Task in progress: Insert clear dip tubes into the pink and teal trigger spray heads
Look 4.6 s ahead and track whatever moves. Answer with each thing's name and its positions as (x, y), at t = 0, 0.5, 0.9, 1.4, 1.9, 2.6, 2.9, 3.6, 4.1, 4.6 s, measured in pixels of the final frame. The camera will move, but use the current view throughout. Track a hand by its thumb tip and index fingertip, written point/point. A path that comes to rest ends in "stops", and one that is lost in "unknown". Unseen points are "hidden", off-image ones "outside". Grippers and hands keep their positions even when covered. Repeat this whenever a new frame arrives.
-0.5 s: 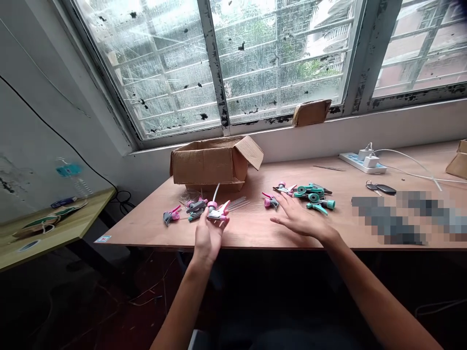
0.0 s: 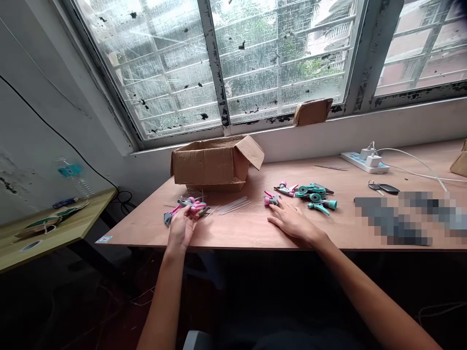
pink and grey spray head: (272, 199) (276, 201) (275, 202) (270, 211) (241, 218) (236, 220) (262, 222) (278, 231) stops
clear dip tube: hidden hidden hidden hidden hidden hidden (286, 194) (285, 215) (285, 216) (289, 209)
right hand: (269, 218)/(268, 206) (281, 211)/(277, 211) (286, 204)/(277, 204) (272, 213)/(270, 213) (253, 210)/(249, 210) (279, 219)/(278, 222) (285, 194)/(278, 195) (287, 194)/(296, 216) (284, 197)/(295, 218) (288, 194)/(294, 216)

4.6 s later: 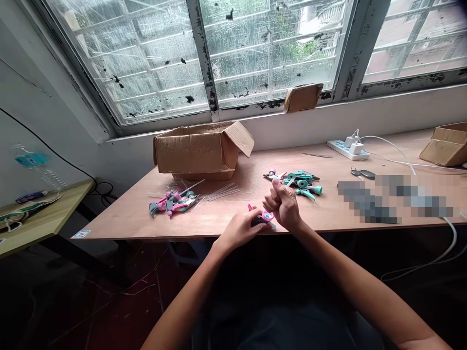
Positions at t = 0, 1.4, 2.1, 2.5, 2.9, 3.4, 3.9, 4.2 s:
pink and grey spray head: (264, 216) (265, 215) (265, 215) (264, 216) (265, 216) (265, 216) (264, 216) (245, 202)
clear dip tube: (277, 195) (279, 190) (279, 189) (276, 191) (279, 187) (280, 195) (279, 188) (248, 176)
left hand: (270, 226)/(266, 225) (272, 226)/(270, 222) (273, 226)/(268, 223) (271, 226)/(269, 221) (274, 229)/(267, 223) (273, 227)/(269, 223) (272, 227)/(268, 223) (256, 208)/(248, 194)
right hand: (276, 180)/(281, 202) (280, 181)/(280, 203) (276, 184)/(278, 205) (273, 184)/(281, 204) (281, 177)/(288, 202) (284, 177)/(285, 202) (282, 180)/(284, 204) (272, 181)/(267, 170)

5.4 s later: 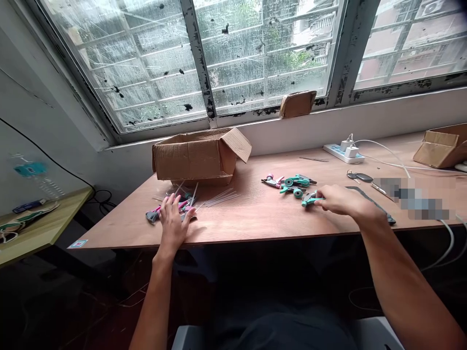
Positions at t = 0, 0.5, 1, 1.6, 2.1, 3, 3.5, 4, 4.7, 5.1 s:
teal and grey spray head: hidden (243, 222) (227, 209) (240, 213) (262, 214) stops
left hand: (193, 208)/(184, 196) (255, 228)/(252, 208) (236, 212)/(230, 205) (250, 217)/(248, 210) (271, 220)/(269, 214) (272, 221)/(271, 213) (272, 223)/(273, 216) stops

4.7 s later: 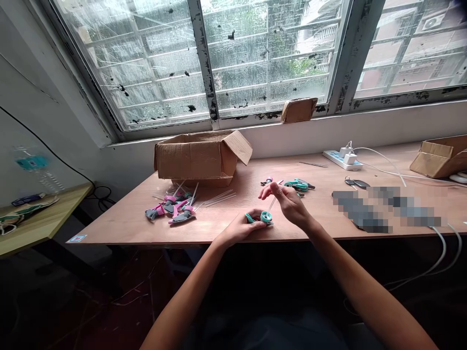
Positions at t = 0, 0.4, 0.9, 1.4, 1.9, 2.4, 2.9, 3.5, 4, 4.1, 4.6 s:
teal and grey spray head: (261, 218) (261, 218) (261, 218) (262, 218) (261, 218) (261, 218) (248, 209) (174, 202) (181, 203) (181, 204) (180, 208)
clear dip tube: (274, 199) (275, 195) (276, 194) (276, 193) (276, 194) (276, 193) (256, 184) (187, 186) (194, 191) (195, 190) hidden
teal and grey spray head: (291, 184) (291, 184) (291, 184) (291, 184) (291, 184) (291, 184) (290, 187) (289, 190) (287, 197) (286, 198) (251, 206)
left hand: (271, 224)/(271, 219) (271, 225)/(271, 219) (271, 224)/(271, 219) (271, 225)/(272, 219) (271, 224)/(271, 220) (271, 224)/(272, 220) (255, 210)/(249, 200) (176, 202)/(170, 195) (197, 202)/(175, 191) (201, 201)/(180, 188) (245, 216)/(241, 193)
right hand: (273, 185)/(267, 201) (275, 183)/(281, 204) (275, 186)/(280, 207) (277, 185)/(278, 205) (275, 188)/(276, 207) (274, 188)/(276, 207) (277, 183)/(279, 177) (293, 199)/(291, 194) (294, 204)/(289, 203) (292, 204)/(288, 204) (256, 205)/(252, 206)

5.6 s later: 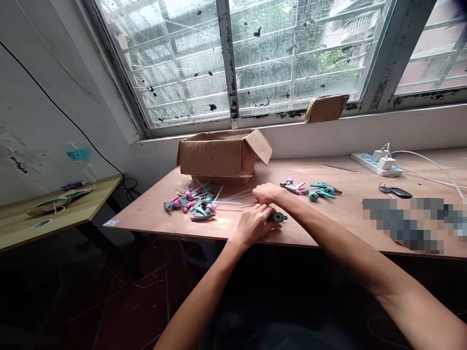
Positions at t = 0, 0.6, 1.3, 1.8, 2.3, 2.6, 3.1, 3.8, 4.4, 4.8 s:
teal and grey spray head: (277, 217) (286, 219) (285, 218) (286, 219) stops
clear dip tube: hidden (307, 184) (302, 190) (301, 195) (301, 199) (302, 204) (304, 205) (303, 204) stops
left hand: (278, 225)/(274, 215) (290, 229)/(288, 215) (290, 226)/(287, 215) (290, 230)/(289, 219) (289, 232)/(279, 197) (290, 230)/(288, 224) stops
right hand: (260, 206)/(258, 204) (296, 199)/(299, 205) (291, 202)/(293, 208) (293, 204)/(294, 209) (304, 179)/(309, 203) (314, 176)/(311, 205) (317, 177)/(311, 205) (319, 180)/(309, 205) (315, 179)/(310, 207) (315, 181)/(310, 208)

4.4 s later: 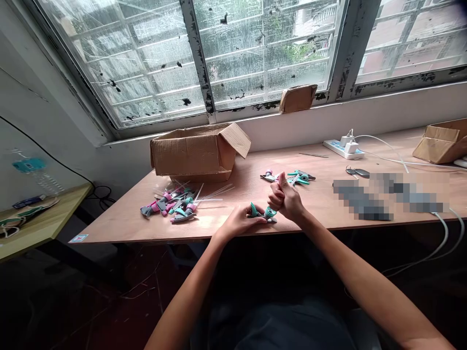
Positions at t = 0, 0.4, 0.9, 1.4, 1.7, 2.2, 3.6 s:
teal and grey spray head: (263, 213) (263, 213) (259, 208) (158, 200) (164, 199) (170, 198) (179, 200)
clear dip tube: (276, 196) (275, 198) (274, 185) (181, 185) (185, 184) (192, 189) hidden
teal and grey spray head: hidden hidden hidden (289, 183) (288, 185) (282, 195) (258, 204)
left hand: (268, 221)/(266, 216) (270, 221)/(268, 216) (262, 216)/(260, 209) (165, 200)/(163, 204) (166, 200)/(155, 199) (166, 202)/(166, 193) (182, 196)/(181, 193)
right hand: (284, 170)/(283, 197) (284, 172)/(283, 198) (283, 173)/(265, 178) (291, 189)/(289, 182) (289, 189)/(285, 181) (281, 195)/(278, 196) (256, 205)/(252, 205)

